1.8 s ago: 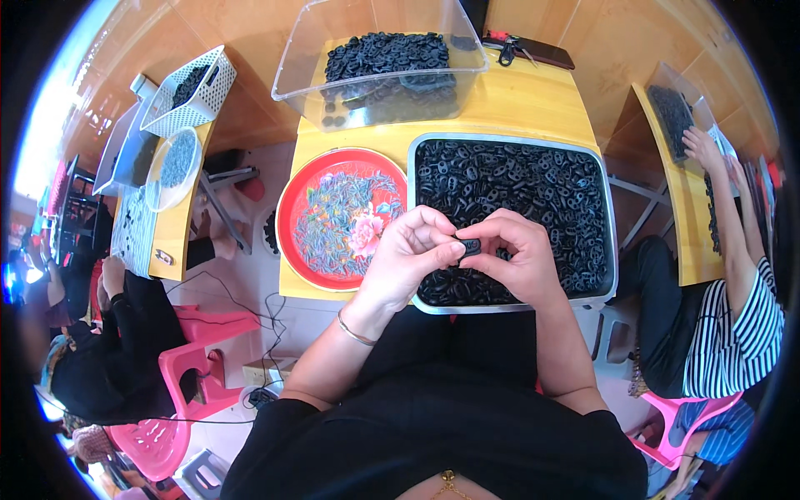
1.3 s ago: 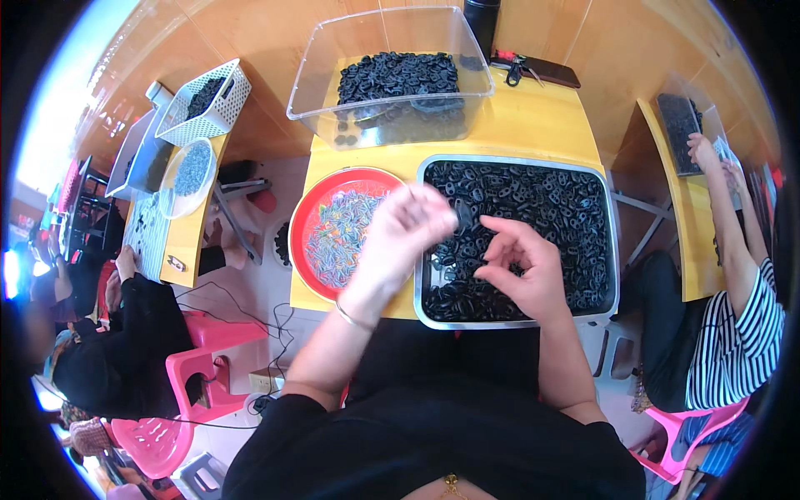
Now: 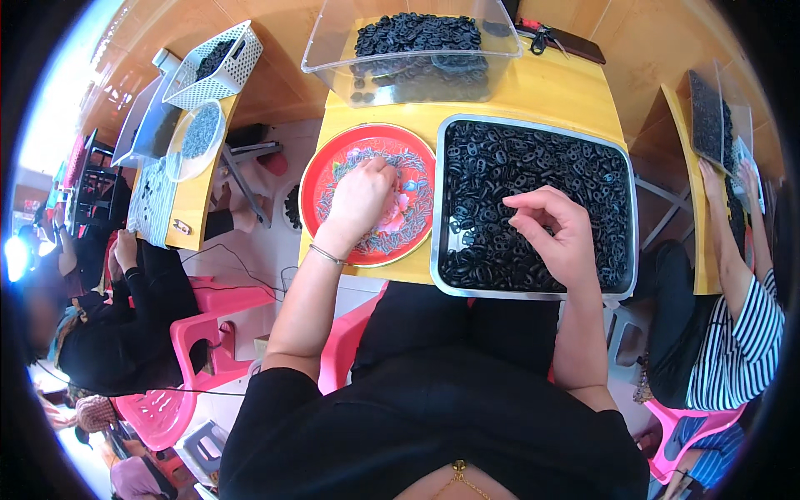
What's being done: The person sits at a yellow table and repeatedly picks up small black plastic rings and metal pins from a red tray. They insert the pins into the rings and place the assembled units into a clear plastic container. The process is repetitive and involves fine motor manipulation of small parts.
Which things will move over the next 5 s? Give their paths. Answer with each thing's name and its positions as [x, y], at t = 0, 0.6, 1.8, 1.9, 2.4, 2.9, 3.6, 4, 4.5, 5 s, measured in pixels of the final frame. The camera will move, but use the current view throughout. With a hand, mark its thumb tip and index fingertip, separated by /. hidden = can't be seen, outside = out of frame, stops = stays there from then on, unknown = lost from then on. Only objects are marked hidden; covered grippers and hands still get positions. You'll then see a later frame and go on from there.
black plastic ring: hidden hidden [498, 208] [499, 208] [499, 211] [498, 208] [518, 198] [522, 198] [522, 199] [510, 211]
small metal pin: hidden [443, 169] [490, 208] [491, 209] [491, 211] [493, 214] hidden hidden hidden [489, 207]
left hand: [390, 186]/[388, 185] [438, 177]/[437, 170] [481, 213]/[479, 199] [482, 213]/[479, 196] [485, 218]/[480, 197] [485, 218]/[483, 192] [454, 211]/[459, 206] [455, 220]/[455, 221] [459, 218]/[461, 216] [482, 209]/[483, 202]
right hand: [515, 222]/[512, 202] [463, 229]/[459, 221] [504, 213]/[505, 202] [505, 213]/[508, 203] [504, 216]/[506, 208] [504, 214]/[505, 206] [519, 207]/[516, 190] [525, 207]/[521, 192] [525, 207]/[521, 192] [512, 218]/[514, 206]

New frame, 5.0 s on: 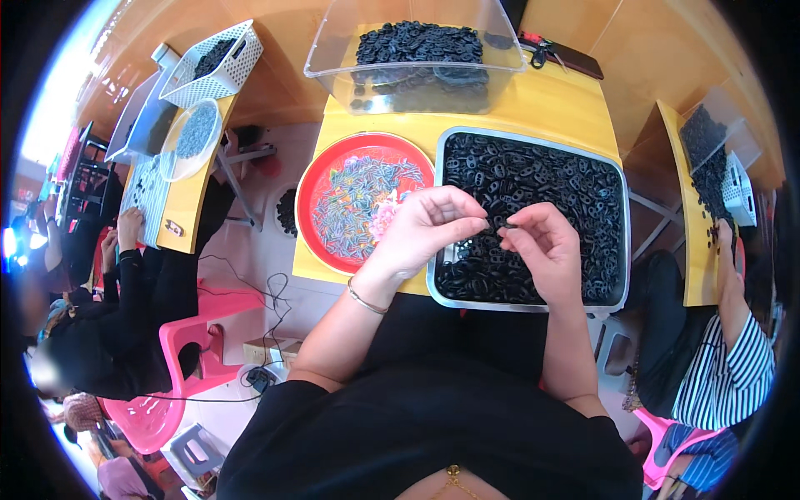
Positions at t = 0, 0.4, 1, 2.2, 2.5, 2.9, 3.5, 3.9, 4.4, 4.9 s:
black plastic ring: [508, 226] [500, 226] [499, 226] [499, 225] [502, 225] [525, 215] [528, 219] [506, 225] [505, 228] [502, 230]
small metal pin: [488, 221] [489, 222] [492, 221] [493, 224] [496, 226] [516, 212] [519, 219] hidden hidden hidden
left hand: [480, 224]/[482, 217] [479, 221]/[486, 211] [485, 226]/[482, 211] [485, 226]/[487, 226] [485, 232]/[485, 223] [467, 233]/[472, 223] [467, 242]/[472, 233] [478, 220]/[482, 204] [480, 230]/[486, 208] [482, 235]/[491, 214]
right hand: [510, 233]/[512, 222] [506, 232]/[505, 216] [506, 231]/[507, 220] [505, 231]/[507, 223] [506, 232]/[506, 221] [527, 222]/[526, 209] [523, 228]/[527, 208] [514, 233]/[511, 218] [508, 236]/[511, 223] [507, 238]/[510, 226]

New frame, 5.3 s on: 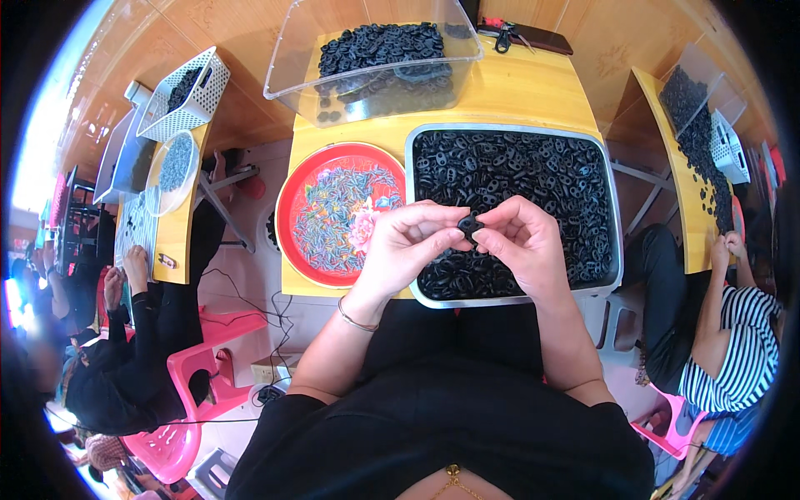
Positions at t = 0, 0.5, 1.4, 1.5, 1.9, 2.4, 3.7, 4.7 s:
black plastic ring: [474, 227] [472, 228] [470, 243] [470, 244] [471, 243] hidden hidden hidden
black plastic ring: [466, 225] [465, 227] [465, 243] [464, 242] [466, 228] hidden hidden hidden
left hand: [456, 235]/[465, 212] [456, 236]/[466, 217] [458, 244]/[456, 203] [455, 243]/[456, 202] [458, 238]/[457, 200] [445, 223]/[448, 208] [376, 231]/[383, 222] [376, 225]/[373, 219]
right hand: [481, 234]/[483, 221] [477, 237]/[481, 227] [466, 259]/[464, 235] [464, 259]/[462, 235] [469, 261]/[467, 228] outside [623, 445]/[590, 402] [440, 223]/[441, 220]

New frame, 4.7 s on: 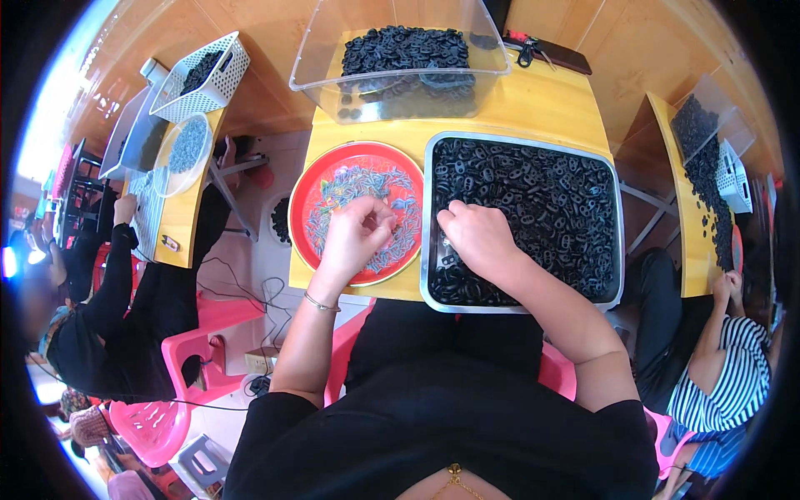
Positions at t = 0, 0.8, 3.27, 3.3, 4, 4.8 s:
black plastic ring: hidden [470, 235] [490, 233] [490, 231] [480, 224] [478, 229]
small metal pin: hidden [462, 236] [482, 232] [482, 231] [473, 223] hidden
left hand: [390, 226]/[388, 219] [453, 243]/[450, 215] [459, 232]/[463, 214] [458, 229]/[462, 211] [450, 228]/[451, 213] [461, 236]/[463, 221]
right hand: [452, 229]/[454, 226] [476, 239]/[474, 226] [490, 240]/[492, 227] [489, 240]/[491, 227] [483, 233]/[484, 217] [484, 236]/[486, 224]

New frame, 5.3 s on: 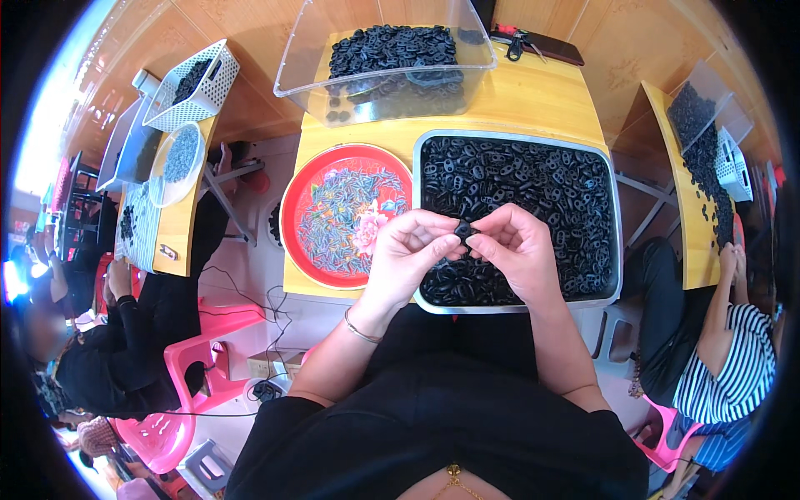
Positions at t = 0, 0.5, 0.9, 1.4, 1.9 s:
black plastic ring: [468, 231] [472, 235] [473, 236] [472, 239] [473, 255]
black plastic ring: [460, 230] [465, 235] [467, 236] [466, 237] [467, 255]
right hand: [473, 240]/[477, 230] [479, 244]/[480, 236] [479, 244]/[481, 237] [471, 250]/[474, 231] [466, 273]/[464, 240]

